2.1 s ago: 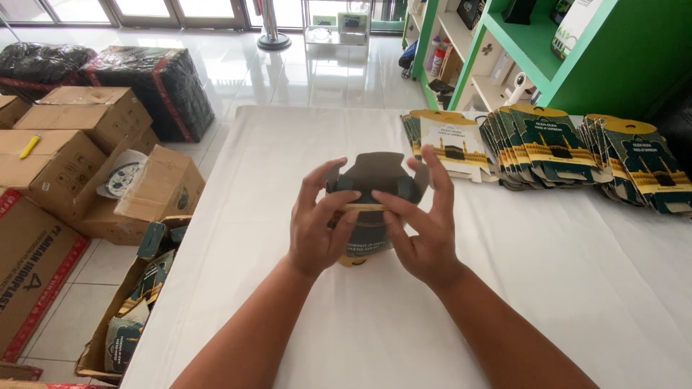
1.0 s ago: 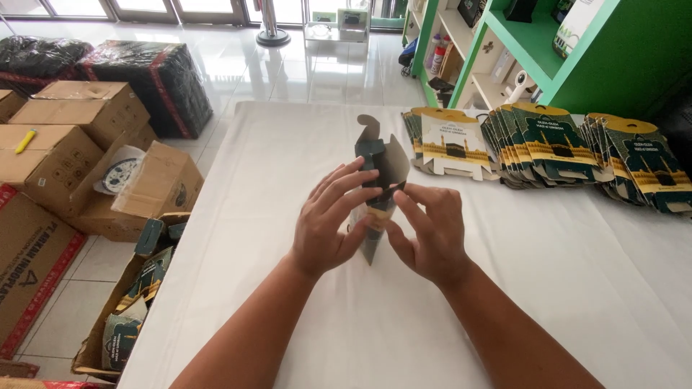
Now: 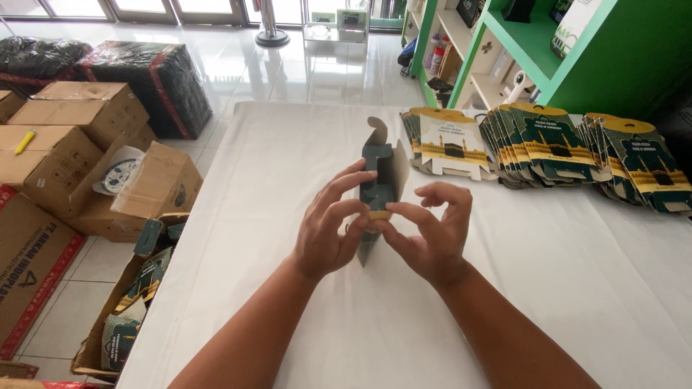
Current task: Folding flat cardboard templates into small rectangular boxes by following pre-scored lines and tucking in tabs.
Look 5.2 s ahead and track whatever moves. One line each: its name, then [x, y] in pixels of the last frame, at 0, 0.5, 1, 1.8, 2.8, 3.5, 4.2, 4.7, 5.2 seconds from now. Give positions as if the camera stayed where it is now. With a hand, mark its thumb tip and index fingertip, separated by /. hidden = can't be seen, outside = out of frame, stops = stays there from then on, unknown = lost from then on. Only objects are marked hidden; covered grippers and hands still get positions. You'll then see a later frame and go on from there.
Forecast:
left hand: [372, 217]/[369, 210] [352, 218]/[328, 153] [378, 213]/[357, 175] [382, 224]/[389, 199] [386, 225]/[350, 195] [371, 209]/[362, 194] [377, 215]/[356, 215] [378, 215]/[355, 217] [377, 212]/[378, 198]
right hand: [381, 217]/[390, 208] [368, 225]/[400, 209] [420, 183]/[418, 161] [394, 214]/[397, 208] [378, 265]/[371, 200] [384, 210]/[398, 198] [386, 203]/[395, 212] [386, 203]/[395, 212] [396, 201]/[386, 183]

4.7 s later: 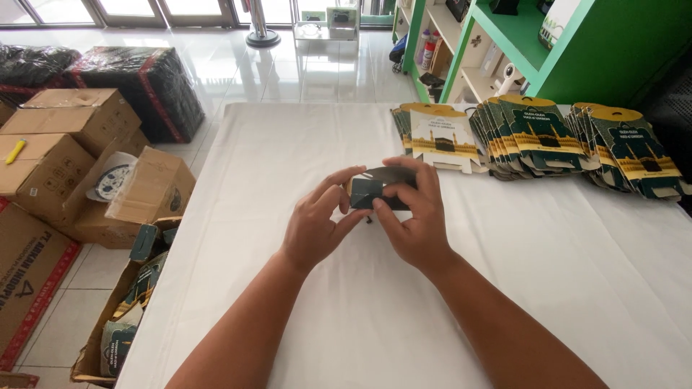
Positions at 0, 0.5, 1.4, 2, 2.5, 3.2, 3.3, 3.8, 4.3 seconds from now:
dark green and gold cardboard box: [378, 191] [363, 189] [358, 189] [364, 176] [360, 176] [362, 196] [370, 201] [380, 203] [371, 196]
left hand: [368, 211]/[345, 214] [366, 208]/[367, 194] [365, 202]/[359, 196] [345, 190]/[337, 173] [336, 186]/[332, 170] [386, 236]/[360, 194] [390, 242]/[369, 204] [386, 248]/[376, 215] [380, 232]/[360, 203]
right hand: [375, 198]/[385, 208] [383, 196]/[374, 179] [365, 210]/[372, 185] [385, 191]/[391, 169] [382, 192]/[388, 168] [382, 216]/[382, 163] [390, 214]/[387, 160] [400, 193]/[402, 177] [374, 200]/[388, 160]

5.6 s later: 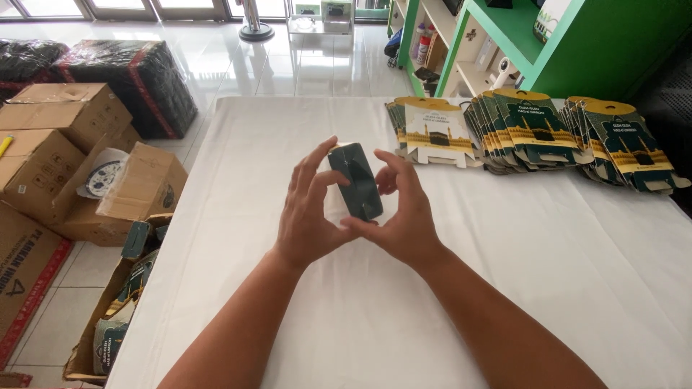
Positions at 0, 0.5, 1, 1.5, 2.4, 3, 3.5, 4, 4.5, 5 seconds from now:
dark green and gold cardboard box: [356, 183] [356, 189] [354, 192] [362, 190] [362, 145] [347, 178] [364, 207] [364, 209] [358, 202] [347, 191]
left hand: [376, 217]/[345, 184] [351, 211]/[329, 178] [349, 221]/[338, 183] [366, 213]/[353, 171] [339, 179]/[319, 160] [367, 214]/[311, 138] [362, 232]/[350, 166] [361, 232]/[355, 171] [363, 227]/[347, 167] [363, 217]/[327, 154]
right hand: [341, 221]/[378, 153] [376, 208]/[389, 157] [365, 217]/[374, 180] [362, 214]/[380, 168] [398, 165]/[410, 154] [391, 180]/[377, 176] [385, 184]/[406, 191] [375, 189]/[407, 202] [374, 192]/[396, 190] [352, 155]/[364, 141]

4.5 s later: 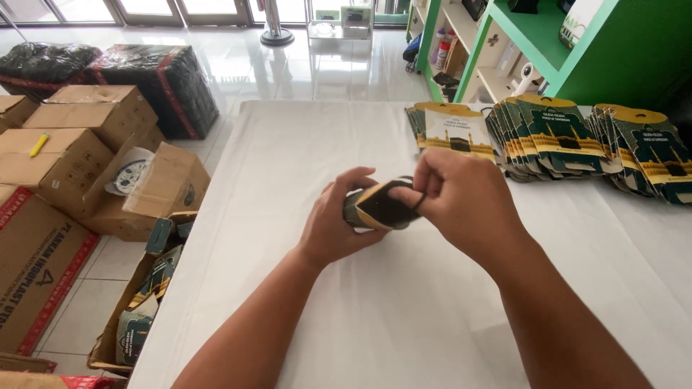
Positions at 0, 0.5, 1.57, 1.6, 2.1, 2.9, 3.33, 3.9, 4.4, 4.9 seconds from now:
dark green and gold cardboard box: [381, 205] [370, 194] [367, 201] [367, 202] [369, 207] [375, 208] [381, 210] [392, 211] [385, 210] [378, 181]
left hand: [384, 230]/[370, 171] [385, 220]/[351, 157] [347, 179]/[361, 177] [346, 180]/[360, 177] [345, 186]/[361, 185] [334, 191]/[349, 191] [335, 187]/[359, 185] [393, 211]/[384, 197] [351, 188]/[378, 191] [375, 202]/[345, 176]
right hand: [398, 196]/[420, 195] [377, 159]/[389, 146] [394, 205]/[397, 178] [390, 213]/[392, 181] [392, 214]/[396, 188] [396, 210]/[407, 185] [427, 197]/[419, 187] [392, 204]/[401, 197] [428, 192]/[396, 189] [393, 199]/[397, 179]

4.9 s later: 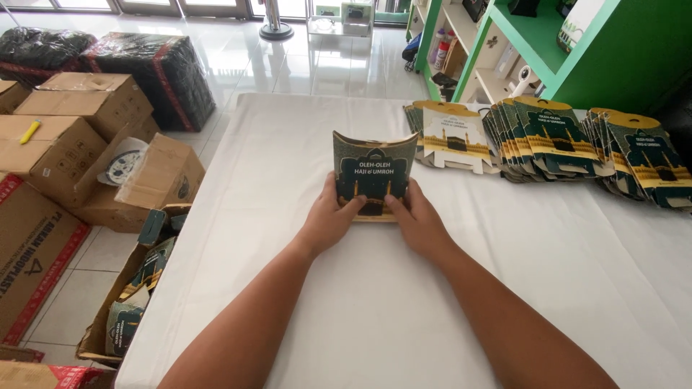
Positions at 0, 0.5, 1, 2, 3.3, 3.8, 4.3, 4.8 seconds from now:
dark green and gold cardboard box: [373, 177] [338, 166] [110, 224] hidden hidden hidden hidden hidden
white and gold cardboard box template: [455, 137] [455, 137] [455, 137] [455, 137] [429, 129] [365, 186] [365, 182] [351, 183]
left hand: [370, 198]/[341, 171] [322, 193]/[294, 149] [76, 238]/[58, 226] [366, 211]/[368, 194] [319, 164]/[350, 174] [336, 175]/[338, 167] [368, 211]/[344, 161] [379, 218]/[329, 152]
right hand: [387, 195]/[393, 176] [386, 212]/[377, 206] [384, 222]/[376, 217] [374, 212]/[372, 205] [456, 117]/[448, 120] [422, 165]/[420, 145] [380, 204]/[395, 156] [377, 215]/[375, 161]

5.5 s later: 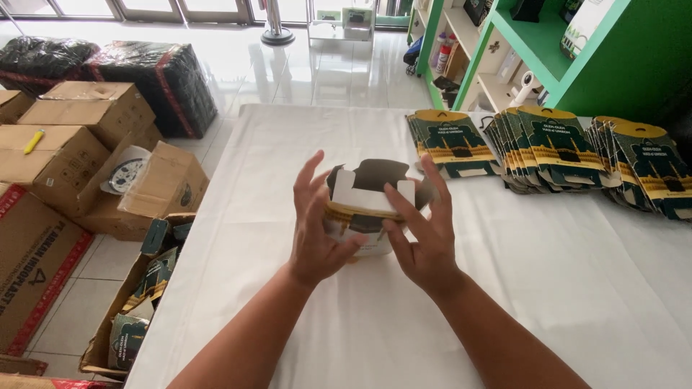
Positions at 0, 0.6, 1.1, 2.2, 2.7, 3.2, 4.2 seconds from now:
white and gold cardboard box template: [368, 210] [369, 213] [369, 213] [368, 201] [374, 199] stops
left hand: [366, 243]/[329, 181] [342, 218]/[351, 203] [352, 215]/[350, 201] [374, 236]/[374, 207] [374, 229]/[369, 210] [367, 230]/[369, 216] [371, 231]/[370, 219]
right hand: [387, 219]/[384, 190] [402, 214]/[390, 208] [400, 215]/[389, 207] [378, 240]/[379, 208] [381, 230]/[379, 211] [386, 225]/[389, 210] [376, 228]/[387, 218]

